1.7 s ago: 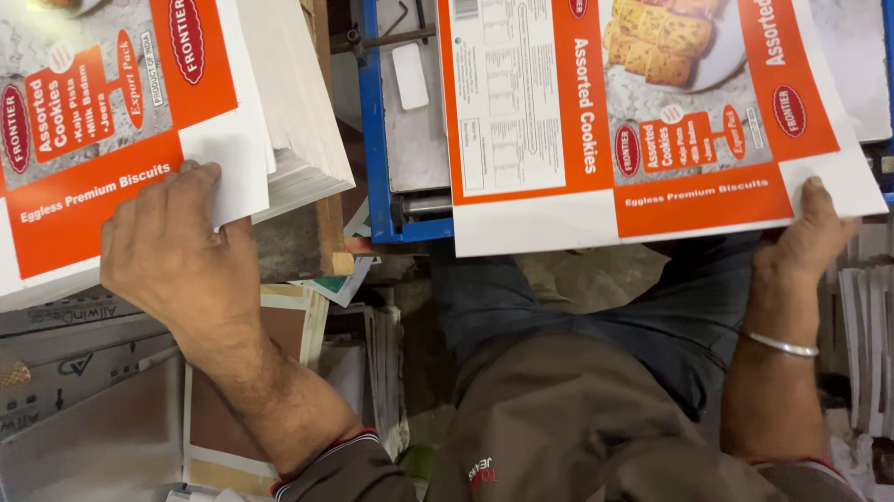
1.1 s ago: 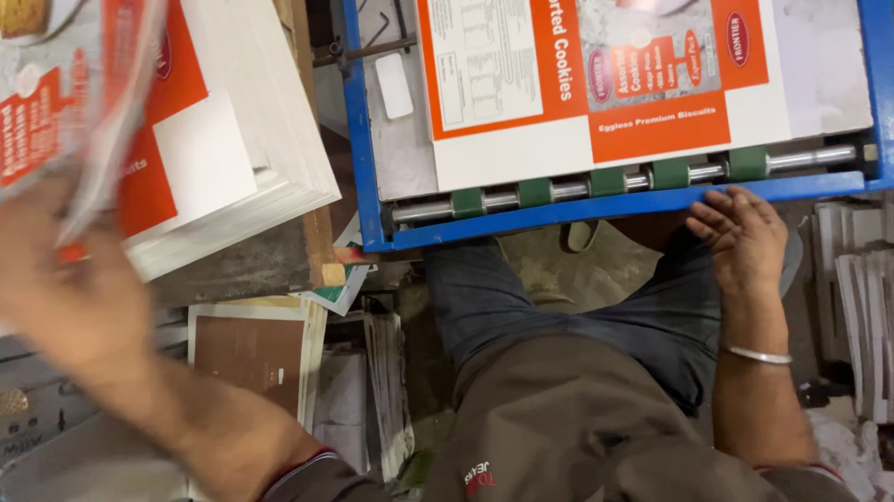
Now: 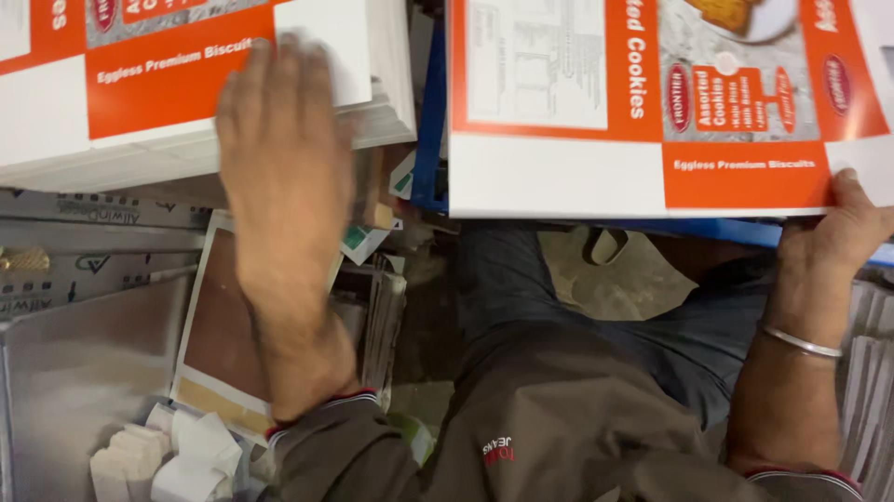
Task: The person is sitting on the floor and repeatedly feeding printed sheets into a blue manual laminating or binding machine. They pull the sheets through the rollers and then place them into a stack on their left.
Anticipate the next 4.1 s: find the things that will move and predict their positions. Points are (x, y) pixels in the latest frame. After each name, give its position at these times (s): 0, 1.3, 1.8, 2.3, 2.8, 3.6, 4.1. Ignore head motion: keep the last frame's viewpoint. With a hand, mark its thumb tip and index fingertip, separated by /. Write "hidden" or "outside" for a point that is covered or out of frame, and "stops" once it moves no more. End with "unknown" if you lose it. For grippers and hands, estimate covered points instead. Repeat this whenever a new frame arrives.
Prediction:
orange and white printed cookie box sheet: (664, 70) (703, 115) (675, 92) (675, 92) hidden hidden hidden
orange and white printed cookie box sheet: (140, 49) outside outside (416, 42) (662, 103) (687, 159) (691, 121)
left hand: (351, 116)/(314, 57) (319, 101)/(298, 63) (251, 135)/(244, 89) (606, 259)/(608, 189) (316, 112)/(306, 55) (286, 121)/(290, 67) (285, 116)/(282, 94)
right hand: (846, 176)/(868, 144) (834, 218)/(855, 199) (747, 229)/(736, 219) (624, 204)/(602, 160) (802, 189)/(831, 169) (809, 316)/(840, 295) (824, 234)/(834, 219)

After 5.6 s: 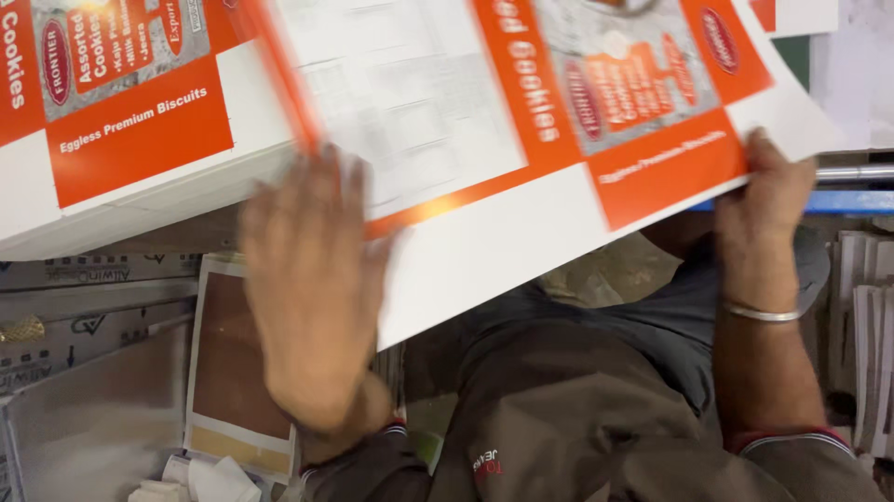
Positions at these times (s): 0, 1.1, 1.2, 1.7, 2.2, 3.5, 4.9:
orange and white printed cookie box sheet: (517, 105) (666, 118) (666, 114) (641, 87) (567, 78) hidden hidden
orange and white printed cookie box sheet: (105, 77) (120, 88) (120, 90) (87, 136) outside (675, 82) (634, 66)
orange and white printed cookie box sheet: hidden hidden hidden hidden hidden (97, 122) (139, 41)
left hand: (398, 226)/(352, 166) (241, 178)/(233, 138) (238, 180)/(233, 139) (254, 167)/(232, 131) (314, 160)/(261, 89) (241, 165)/(215, 128) (213, 177)/(198, 131)
right hand: (756, 128)/(773, 94) (824, 253)/(856, 218) (827, 243)/(859, 208) (809, 173)/(808, 154) (750, 173)/(729, 160) (855, 198)/(868, 166) (749, 185)/(733, 177)

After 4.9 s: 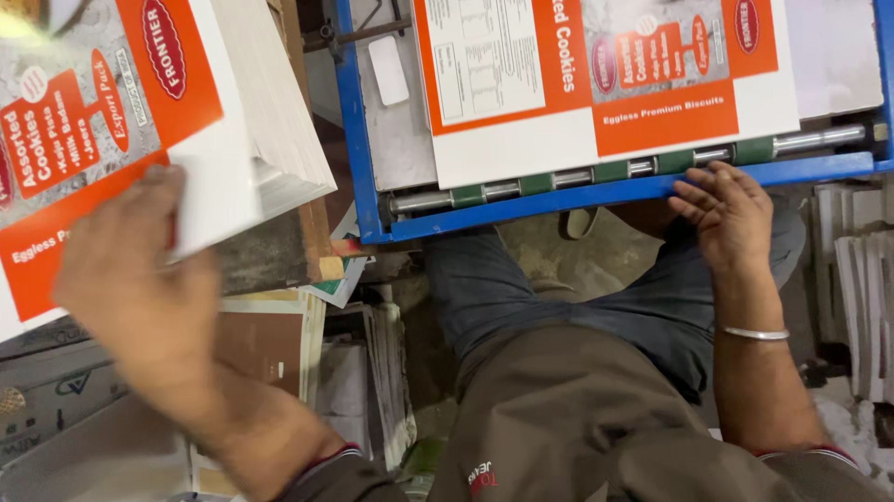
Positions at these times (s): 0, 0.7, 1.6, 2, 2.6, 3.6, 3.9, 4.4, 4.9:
orange and white printed cookie box sheet: (77, 125) (294, 172) (634, 92) (626, 120) (611, 83) (693, 25) (693, 25) hidden hidden
orange and white printed cookie box sheet: hidden hidden (68, 146) (83, 127) (68, 122) (283, 129) (547, 75) (636, 72) (626, 122)
orange and white printed cookie box sheet: hidden hidden hidden hidden hidden hidden (35, 150) (55, 150) (79, 121)
left hand: (182, 230)/(162, 187) (468, 298)/(422, 221) (176, 211)/(163, 186) (157, 210)/(157, 193) (177, 203)/(162, 191) (521, 259)/(487, 183) (297, 191)/(209, 143) (199, 192)/(169, 158) (198, 197)/(163, 180)
right hand: (725, 170)/(709, 163) (618, 137)/(615, 94) (813, 214)/(842, 177) (801, 244)/(827, 208) (748, 153)/(745, 144) (581, 164)/(571, 124) (740, 103)/(764, 64) (804, 167)/(829, 134) (786, 239)/(812, 212)

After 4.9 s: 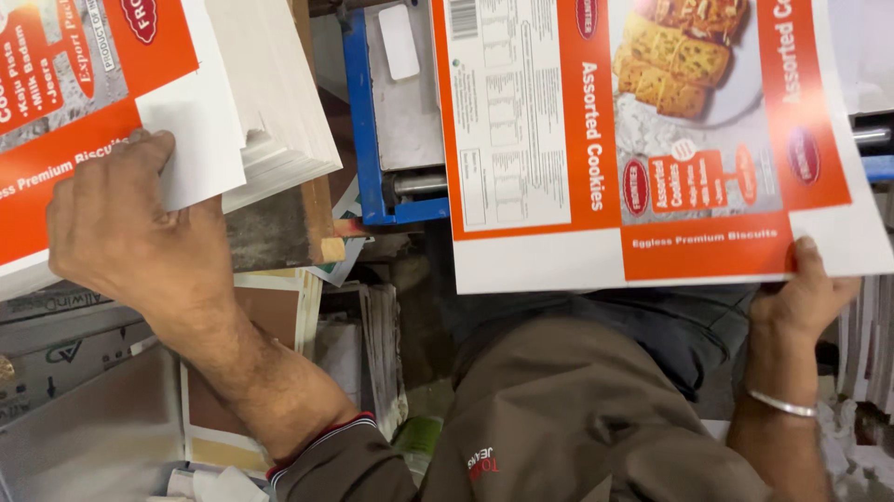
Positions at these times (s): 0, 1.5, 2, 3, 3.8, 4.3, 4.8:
orange and white printed cookie box sheet: (643, 112) (735, 20) hidden hidden hidden hidden hidden
orange and white printed cookie box sheet: (77, 91) (316, 110) (651, 48) (641, 98) (633, 37) (633, 37) hidden
orange and white printed cookie box sheet: hidden hidden (51, 94) (87, 81) outside (341, 118) (629, 35)
orange and white printed cookie box sheet: hidden hidden hidden hidden (101, 125) (101, 125) outside
left hand: (201, 175)/(165, 156) (512, 252)/(469, 170) (208, 162)/(171, 110) (192, 184)/(177, 153) (45, 131)/outside (548, 244)/(505, 157) (214, 135)/(151, 93)
right hand: (801, 239)/(829, 211) (627, 144)/(626, 103) (817, 121)/(847, 91) (805, 203)/(830, 175) (745, 166)/(724, 159) (627, 119)/(618, 78) (815, 112)/(806, 90)

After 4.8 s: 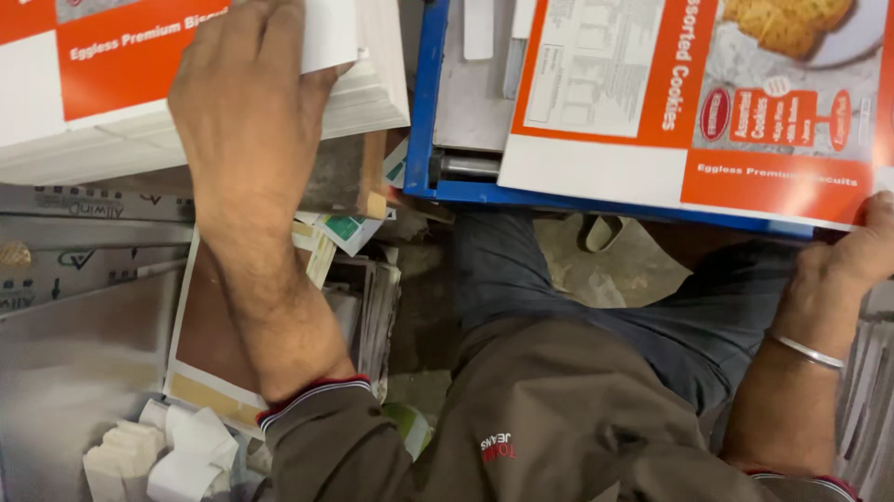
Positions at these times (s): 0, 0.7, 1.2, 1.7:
orange and white printed cookie box sheet: (705, 77) (703, 137) (691, 118) (669, 91)
orange and white printed cookie box sheet: (119, 42) outside outside outside
left hand: (331, 70)/(291, 12) (331, 79)/(307, 32) (326, 97)/(299, 76) (315, 120)/(286, 95)
right hand: (873, 187)/(868, 165) (827, 295)/(857, 270) (821, 249)/(846, 229) (786, 215)/(772, 208)

